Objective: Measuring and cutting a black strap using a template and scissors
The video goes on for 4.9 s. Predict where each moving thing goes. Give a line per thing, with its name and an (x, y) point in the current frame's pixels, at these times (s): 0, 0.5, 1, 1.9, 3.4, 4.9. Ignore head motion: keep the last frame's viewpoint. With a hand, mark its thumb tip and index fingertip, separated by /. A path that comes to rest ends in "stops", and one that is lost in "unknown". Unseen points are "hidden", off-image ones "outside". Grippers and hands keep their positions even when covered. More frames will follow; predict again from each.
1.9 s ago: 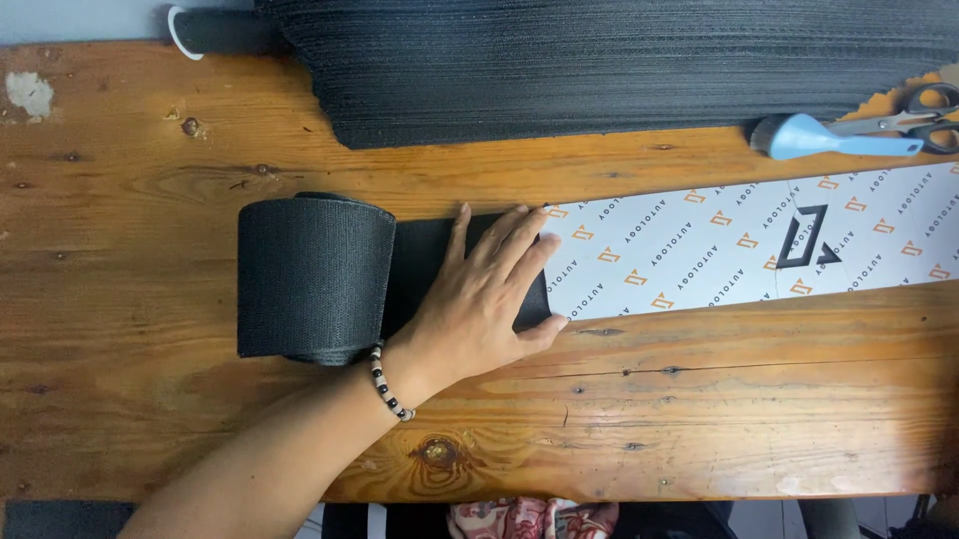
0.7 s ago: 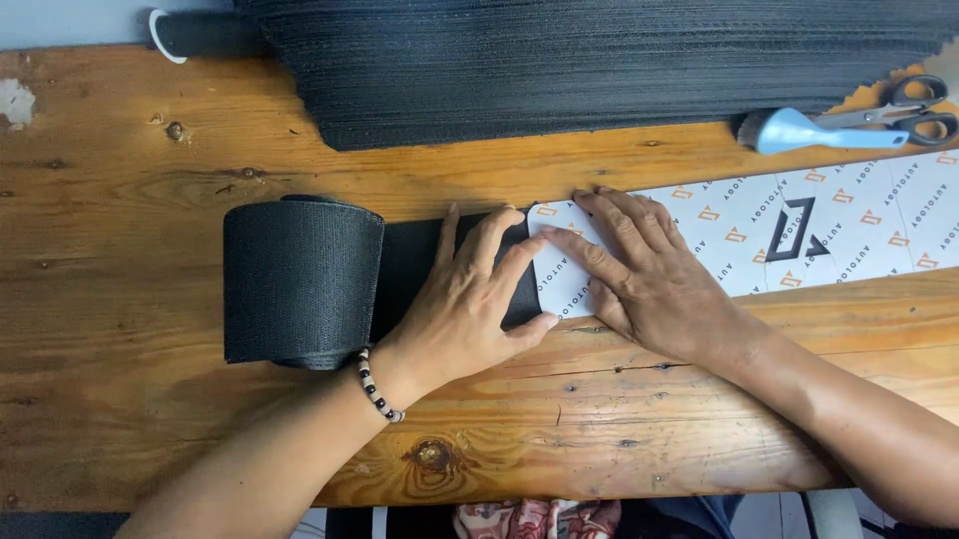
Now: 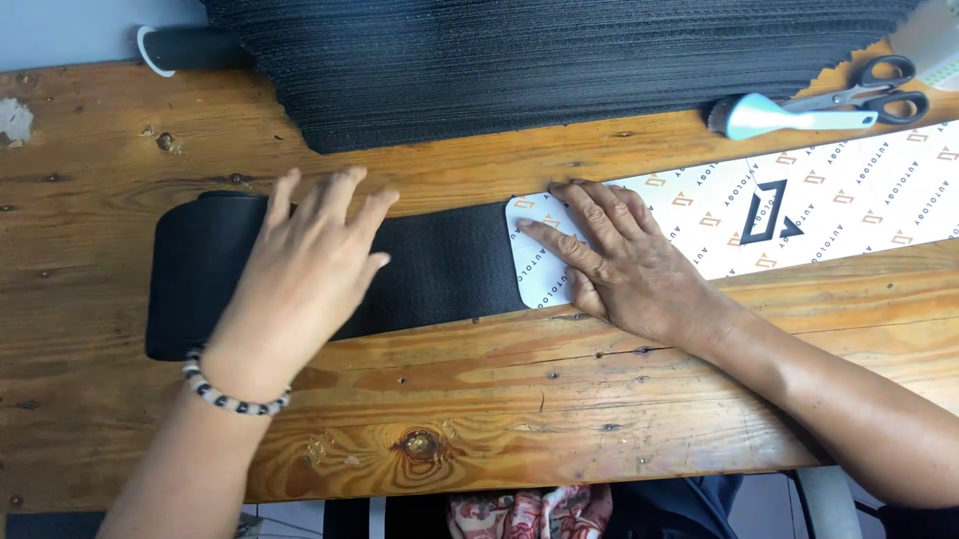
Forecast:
black strap roll: (207, 273) (134, 259) (65, 268) (252, 230) (275, 221) (278, 216)
left hand: (382, 261)/(390, 196) (277, 241)/(292, 176) (206, 228)/(240, 165) (508, 205)/(501, 213) (522, 215)/(527, 206) (521, 210)/(530, 202)
right hand: (568, 278)/(523, 224) (569, 275)/(523, 221) (566, 276)/(525, 222) (571, 279)/(529, 228) (569, 274)/(526, 226) (899, 100)/(879, 62)

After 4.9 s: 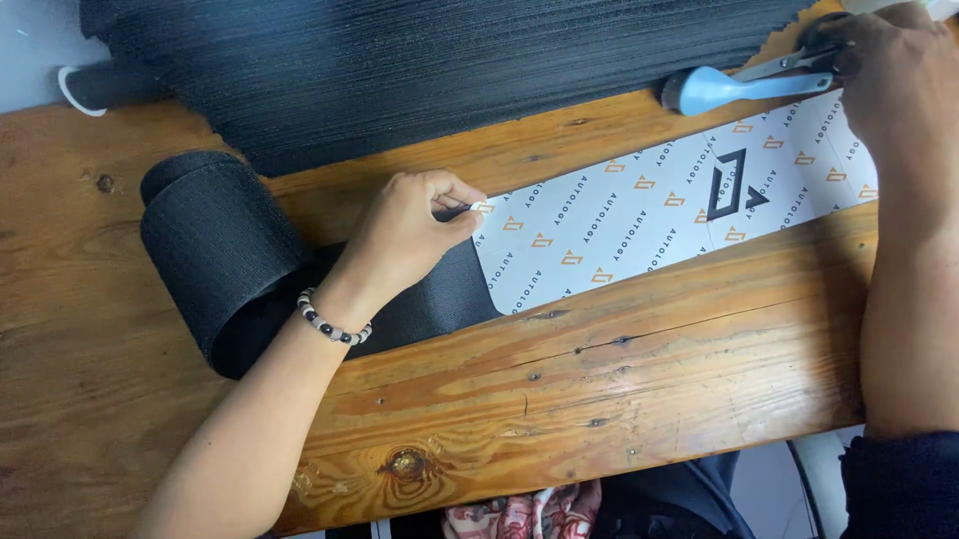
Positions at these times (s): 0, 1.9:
black strap roll: (222, 258) (169, 251)
white Autology-printed template: (697, 195) (651, 241)
black-handled scissors: (802, 57) (726, 94)
light blue brush: (734, 90) (706, 119)
left hand: (479, 218)/(487, 208) (409, 229)/(416, 217)
right hand: (851, 58)/(828, 21) (778, 116)/(786, 62)

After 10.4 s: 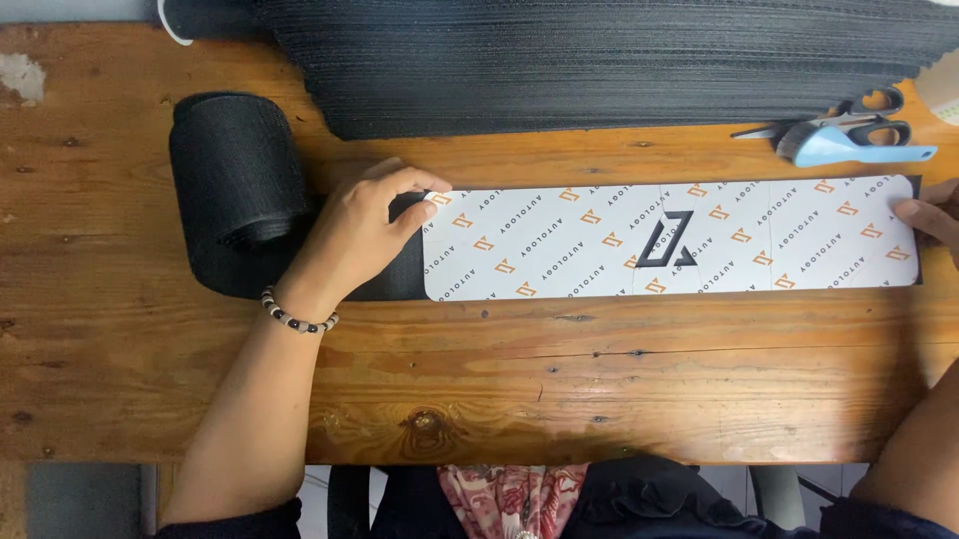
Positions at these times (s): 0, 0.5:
right hand: (895, 204)/(902, 229) (888, 194)/(904, 201)

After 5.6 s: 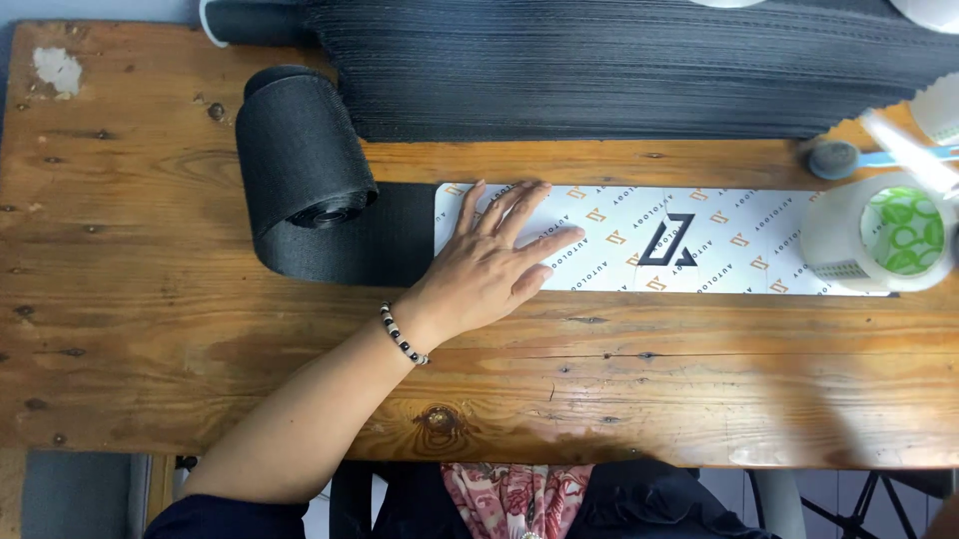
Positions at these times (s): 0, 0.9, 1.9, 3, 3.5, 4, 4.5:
black strap roll: (304, 168) (304, 168) (328, 192) (351, 188) stops
white Autology-printed template: (667, 240) (693, 245) (762, 244) stops
black-handled scissors: (922, 162) (604, 225) (706, 221) (711, 212) (704, 213) (702, 212) (677, 239)
left hand: (544, 271)/(578, 236) (478, 224)/(497, 182) (483, 235)/(488, 192) (551, 311)/(553, 199) (561, 305)/(552, 198) (554, 298)/(554, 206) (555, 296)/(554, 201)
right hand: (820, 274)/(853, 221) (587, 244)/(610, 219) (697, 234)/(717, 221) (717, 236)/(725, 210) (712, 235)/(728, 216) (709, 234)/(725, 216) (652, 265)/(661, 240)

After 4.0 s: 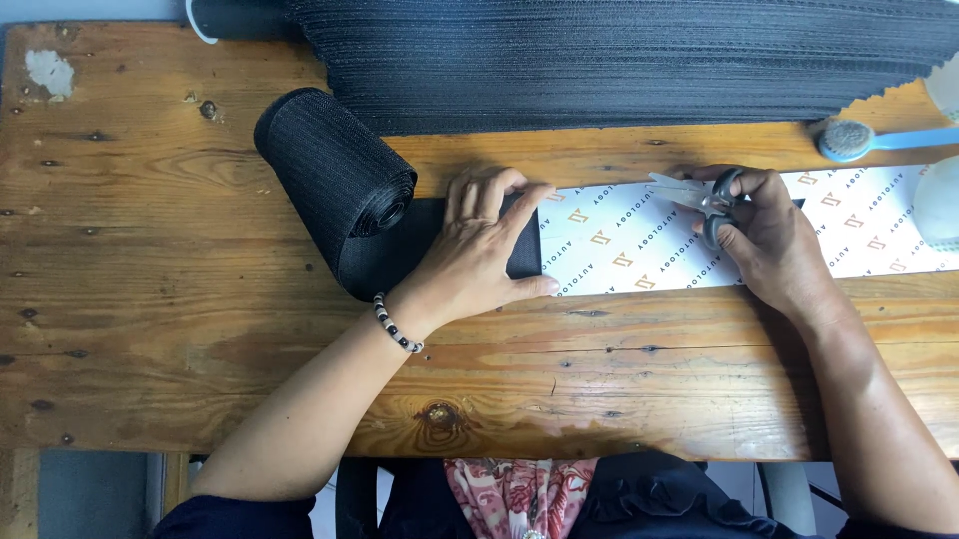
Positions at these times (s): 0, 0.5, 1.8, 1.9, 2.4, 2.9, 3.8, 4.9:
black strap roll: (337, 183) (337, 184) (366, 204) (353, 202) (181, 212) (234, 165) (315, 189) (284, 184)
white Autology-printed template: (775, 228) (774, 229) (802, 227) (805, 224) (814, 224) (809, 222) (808, 223) (762, 213)
black-handled scissors: (706, 199) (679, 228) (644, 223) (643, 218) (645, 217) (644, 221) (638, 219) (592, 238)
left hand: (553, 291)/(550, 196) (553, 289)/(550, 191) (561, 266)/(547, 177) (527, 264)/(518, 183) (436, 206)/(396, 133) (541, 206)/(535, 204) (563, 206)/(576, 190) (517, 194)/(518, 188)
right hand: (713, 221)/(730, 203) (653, 255)/(662, 229) (634, 249)/(651, 224) (633, 249)/(651, 226) (647, 244)/(656, 226) (632, 248)/(648, 224) (628, 249)/(644, 225) (629, 259)/(648, 216)

